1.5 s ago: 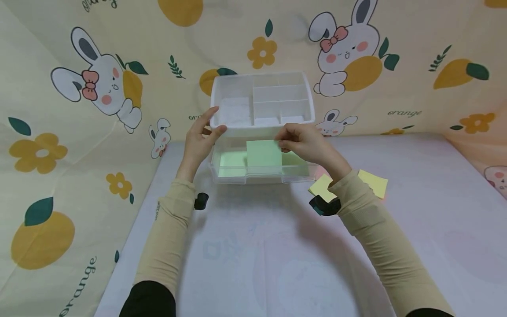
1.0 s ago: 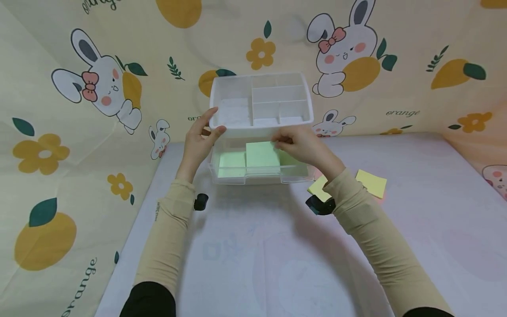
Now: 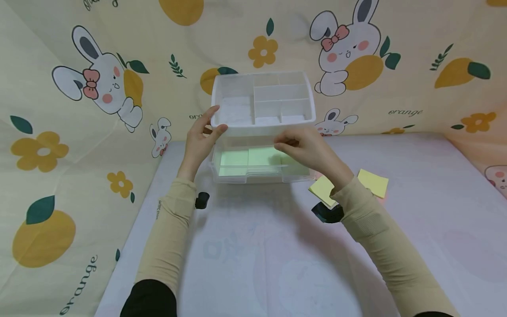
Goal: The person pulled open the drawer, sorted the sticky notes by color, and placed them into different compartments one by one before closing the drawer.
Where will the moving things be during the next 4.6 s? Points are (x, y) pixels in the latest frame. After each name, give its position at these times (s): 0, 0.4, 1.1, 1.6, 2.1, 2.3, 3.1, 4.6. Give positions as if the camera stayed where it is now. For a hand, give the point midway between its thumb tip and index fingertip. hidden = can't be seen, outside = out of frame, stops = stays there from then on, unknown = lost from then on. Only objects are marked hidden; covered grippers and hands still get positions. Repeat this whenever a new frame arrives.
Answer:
clear plastic drawer: (263, 164) (263, 164) (263, 164) (263, 164) (264, 163) (264, 160) (263, 144) (264, 142)
right hand: (280, 146) (281, 163) (269, 190) (261, 184) (262, 178) (263, 174) (262, 153) (268, 166)

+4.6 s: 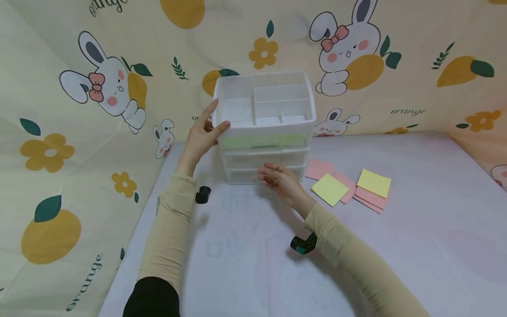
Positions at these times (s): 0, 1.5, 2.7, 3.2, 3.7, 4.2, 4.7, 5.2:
clear plastic drawer: (265, 160) (264, 172) (265, 177) stops
right hand: (269, 166) (273, 183) (289, 178) (332, 155) (334, 173) (341, 186) (343, 189) (342, 183)

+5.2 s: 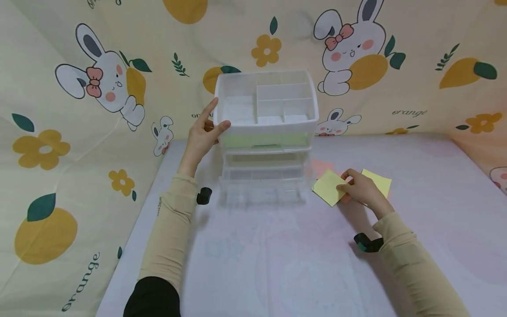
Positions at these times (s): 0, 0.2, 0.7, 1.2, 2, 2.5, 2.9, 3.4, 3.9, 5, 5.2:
yellow sticky note pad: (330, 188) (332, 185) (337, 169) (331, 153) (287, 146) (263, 158) (249, 166) (242, 173) stops
right hand: (343, 184) (343, 181) (353, 163) (353, 145) (312, 140) (282, 149) (266, 155) (258, 162) (260, 173) (264, 162) (275, 159)

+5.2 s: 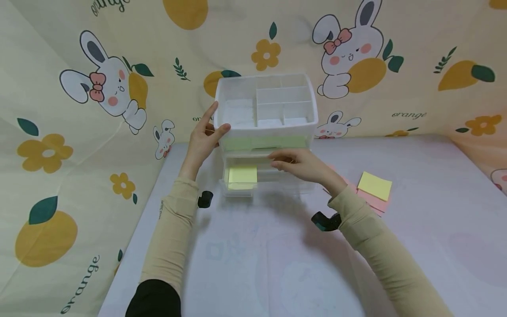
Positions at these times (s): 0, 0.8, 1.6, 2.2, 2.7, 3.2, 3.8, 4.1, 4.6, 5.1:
yellow sticky note pad: (375, 186) (375, 186) (375, 186) (376, 185) (378, 182) (376, 175) (357, 160) (339, 154) (299, 154) (278, 165)
right hand: (275, 161) (341, 156) (385, 177) (391, 186) (392, 177) (396, 166) (378, 150) (360, 144) (318, 144) (294, 154)

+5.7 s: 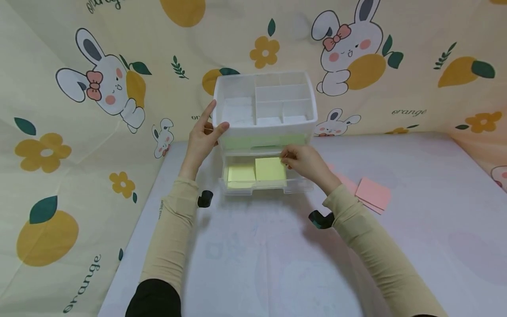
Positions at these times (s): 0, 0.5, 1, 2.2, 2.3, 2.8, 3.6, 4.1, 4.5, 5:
clear plastic drawer: (267, 178) (267, 178) (267, 178) (267, 178) (267, 178) (267, 176) (267, 171) (265, 163) stops
yellow sticky note pad: (270, 171) (270, 172) (269, 160) stops
right hand: (285, 160) (286, 165) (282, 163) (270, 195) (269, 195) (268, 191) (267, 178) (266, 170) (265, 164) (265, 164)

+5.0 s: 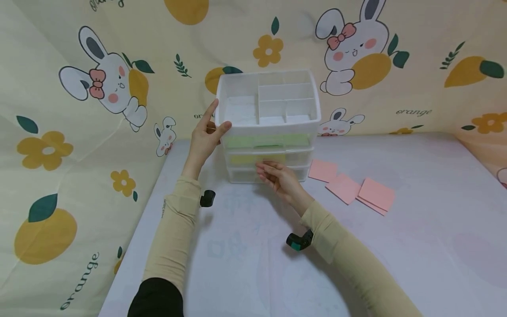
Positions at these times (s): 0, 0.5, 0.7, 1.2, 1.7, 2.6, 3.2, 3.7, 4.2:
clear plastic drawer: (268, 175) (268, 175) (267, 175) (267, 175) (267, 179) (268, 191) stops
right hand: (268, 163) (269, 177) (271, 176) (274, 178) (274, 183) (277, 200) (275, 208) (270, 200) (299, 170)

